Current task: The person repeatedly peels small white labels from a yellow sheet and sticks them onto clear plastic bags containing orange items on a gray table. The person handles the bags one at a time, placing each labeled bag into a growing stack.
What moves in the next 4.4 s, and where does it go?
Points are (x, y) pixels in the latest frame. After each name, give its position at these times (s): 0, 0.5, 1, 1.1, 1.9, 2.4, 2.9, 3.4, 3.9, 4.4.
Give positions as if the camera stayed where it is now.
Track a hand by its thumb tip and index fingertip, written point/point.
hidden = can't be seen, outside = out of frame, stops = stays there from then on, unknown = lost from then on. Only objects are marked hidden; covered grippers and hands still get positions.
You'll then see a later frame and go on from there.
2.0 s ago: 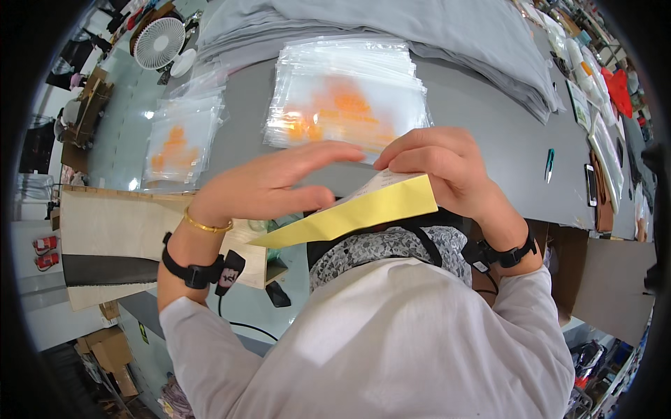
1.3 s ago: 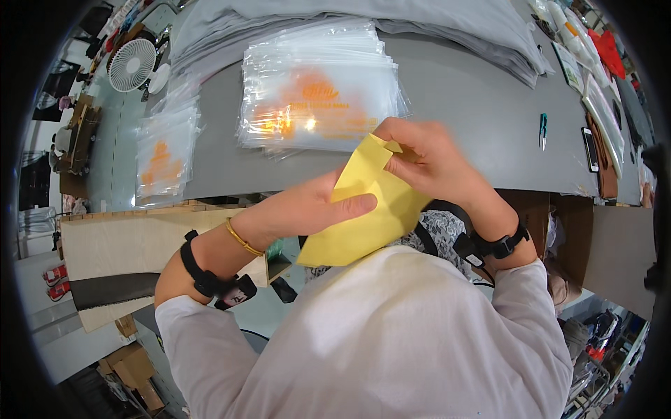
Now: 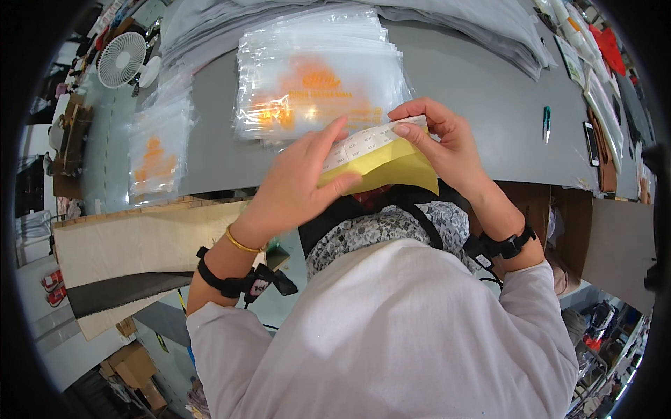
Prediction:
yellow label backing sheet: (383, 166) (380, 184) (349, 187) (340, 197) (344, 217) (345, 209) (351, 203) (357, 197) stops
clear bag with orange print: (318, 97) (318, 97) (318, 97) (318, 97) (318, 97) (318, 97) (318, 97) (318, 97) (323, 97) (467, 104)
small white label: hidden hidden hidden hidden (359, 150) (371, 137) (382, 99) (383, 114) (389, 113) (520, 105)
left hand: (355, 168)/(346, 120) (338, 174)/(346, 168) (340, 151)/(336, 127) (349, 142)/(349, 131) (359, 153)/(365, 166) (361, 152)/(360, 161) (363, 152)/(372, 145) (369, 151)/(374, 143) (375, 148)/(376, 142) (368, 142)/(366, 140)
right hand: (393, 126)/(388, 117) (400, 126)/(399, 125) (347, 143)/(352, 134) (349, 137)/(352, 125) (376, 163)/(368, 152) (382, 140)/(383, 132) (388, 97)/(388, 99) (389, 113)/(388, 111) (393, 92)/(409, 90) (448, 74)/(455, 90)

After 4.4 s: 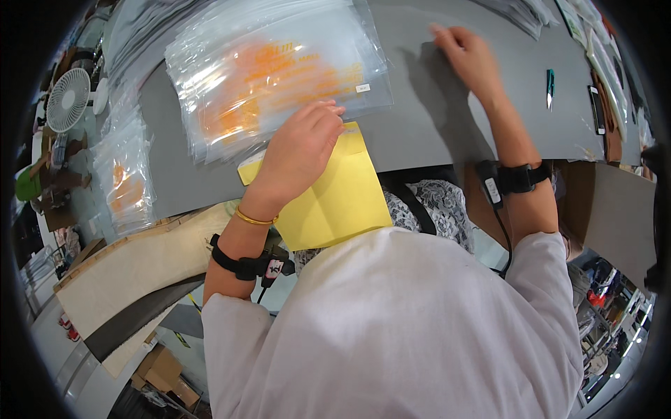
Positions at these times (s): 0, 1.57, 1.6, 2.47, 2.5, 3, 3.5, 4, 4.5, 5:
yellow label backing sheet: (333, 191) (338, 200) (337, 200) (329, 204) (330, 204) (335, 199) (310, 200) (310, 206) (316, 207) (319, 205)
small white label: hidden (352, 130) (351, 130) (347, 137) (347, 137) (352, 133) (366, 104) (362, 105) (358, 110) (368, 89)
left hand: (338, 130)/(335, 128) (344, 126)/(357, 130) (344, 126)/(358, 131) (336, 133)/(349, 136) (336, 133)/(349, 137) (343, 128)/(354, 132) (314, 146)/(314, 140) (329, 154)/(335, 146) (339, 157)/(347, 151) (332, 152)/(331, 148)
right hand: (428, 33)/(439, 50) (359, 131)/(363, 120) (359, 132)/(363, 121) (357, 139)/(360, 130) (357, 140)/(360, 132) (361, 133)/(367, 126) (373, 102)/(378, 100) (369, 101)/(375, 101) (371, 105)/(387, 98) (360, 58)/(374, 53)

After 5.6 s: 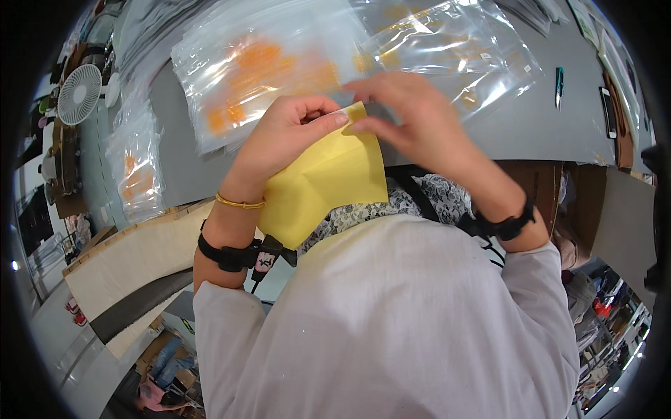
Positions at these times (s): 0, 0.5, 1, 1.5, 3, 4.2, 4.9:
yellow label backing sheet: (327, 176) (318, 186) (315, 189) (316, 189) (336, 182) stops
clear bag with orange print: (472, 68) (472, 68) (472, 68) (472, 68) (472, 68) (498, 44) (496, 48)
clear bag with orange print: (419, 52) (419, 52) (419, 52) (419, 52) (439, 61) (440, 111) (449, 68)
small white label: hidden (326, 129) (319, 133) (321, 132) (342, 96) stops
left hand: (339, 121)/(340, 125) (334, 138)/(347, 128) (331, 142)/(347, 132) (332, 138)/(346, 132) (340, 143)/(343, 137) (332, 146)/(327, 143) (333, 148)/(332, 145)
right hand: (366, 124)/(354, 98) (362, 131)/(337, 115) (352, 135)/(337, 122) (349, 135)/(340, 125) (385, 75)/(386, 49) (427, 36)/(428, 29) (469, 18)/outside

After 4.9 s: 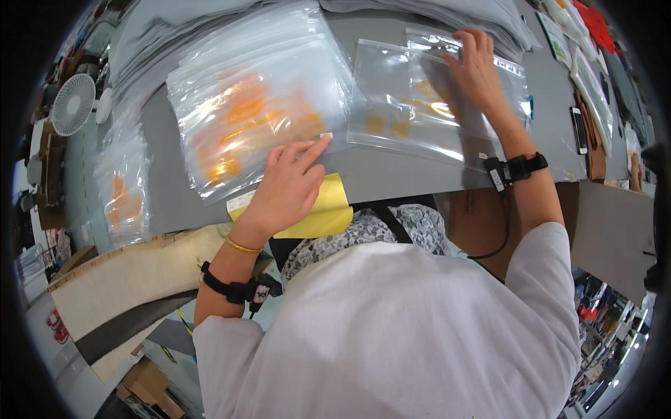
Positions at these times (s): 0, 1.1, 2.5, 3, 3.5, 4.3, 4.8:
yellow label backing sheet: (318, 212) (304, 205) (306, 218) (312, 203) (322, 207) (322, 210) (308, 207)
clear bag with orange print: (425, 103) (448, 83) hidden hidden hidden hidden hidden
clear bag with orange print: (257, 126) (360, 54) (424, 109) stops
clear bag with orange print: hidden (252, 135) (252, 135) (252, 135) (252, 135) (265, 125) (401, 69)
small white label: hidden hidden hidden (330, 145) (329, 148) (356, 127) hidden
left hand: (316, 182)/(314, 179) (303, 176)/(298, 173) (317, 176)/(323, 170) (310, 198)/(310, 192) (319, 198)/(319, 192) (318, 201)/(317, 198) (314, 172)/(310, 172)
right hand: (445, 54)/(455, 35) (420, 22)/(424, 18) (326, 169)/(325, 164) (335, 139)/(341, 138) (337, 144)/(345, 142) (364, 79)/(366, 78) (417, 76)/(427, 48)

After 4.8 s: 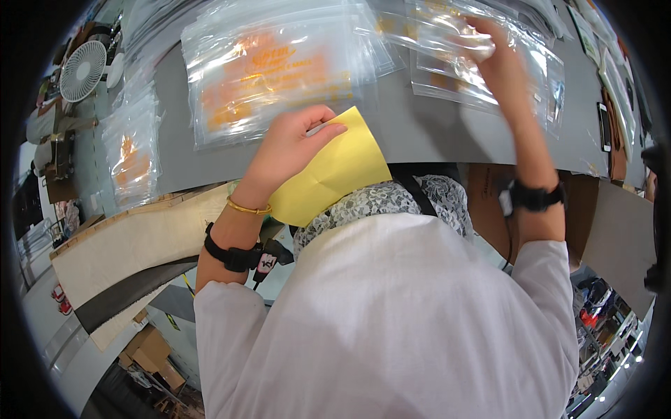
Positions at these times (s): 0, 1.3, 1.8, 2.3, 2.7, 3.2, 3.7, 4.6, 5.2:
yellow label backing sheet: (330, 168) (349, 173) (353, 171) (362, 171) (323, 184) (333, 179) (327, 183) (358, 166) (360, 165)
clear bag with orange print: (440, 31) (464, 47) (464, 47) (464, 47) hidden hidden hidden hidden hidden
clear bag with orange print: (278, 79) (278, 79) (278, 79) (282, 89) (406, 35) (471, 48) stops
small white label: hidden (360, 88) (356, 102) (370, 101) hidden hidden hidden hidden hidden
small white label: hidden hidden hidden hidden hidden (343, 124) (339, 136) (354, 116) (362, 115)
left hand: (339, 131)/(335, 131) (346, 145)/(349, 137) (348, 149)/(348, 140) (354, 157)/(353, 148) (332, 165)/(322, 166) (349, 143)/(352, 137) (341, 148)/(348, 139) (344, 174)/(333, 163) (349, 173)/(338, 163)
right hand: (452, 45)/(463, 19) (369, 86)/(373, 86) (364, 101)/(376, 96) (317, 26)/(322, 16) outside (366, 128)/(365, 111) (355, 135)/(353, 131) (359, 112)/(366, 113) (301, 43)/(307, 28)

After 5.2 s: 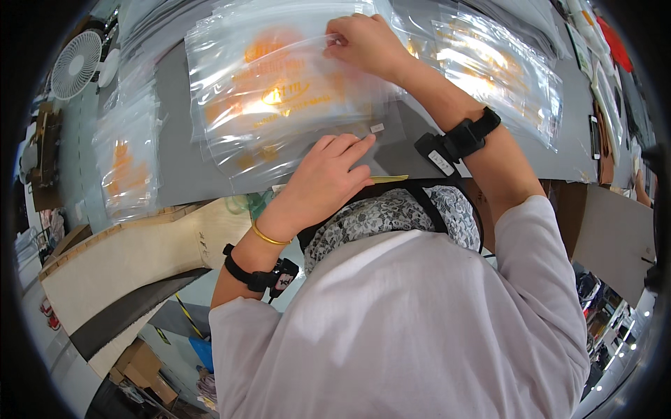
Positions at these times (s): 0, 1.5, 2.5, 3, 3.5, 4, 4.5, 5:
yellow label backing sheet: (380, 179) (351, 190) (368, 181) (365, 175) (368, 177) (361, 176) (365, 186) (363, 194)
clear bag with orange print: (291, 110) (488, 67) (488, 67) (488, 67) (488, 67) hidden hidden hidden
clear bag with orange print: hidden (278, 87) (278, 87) (272, 88) (286, 94) (440, 47) (483, 60) (483, 60)
small white label: hidden (362, 145) (357, 115) (356, 105) (360, 118) hidden hidden hidden
left hand: (368, 187)/(357, 177) (366, 158)/(375, 157) (343, 148)/(343, 143) (341, 152)/(340, 146) (345, 158)/(341, 153) (348, 169)/(340, 164) (361, 142)/(364, 138) (361, 151)/(368, 141)
right hand: (320, 51)/(325, 35) (381, 150)/(375, 141) (365, 100)/(372, 85) (316, 26)/(322, 18) (320, 37)/(317, 30) outside (389, 138)/(391, 124) (376, 148)/(376, 138)

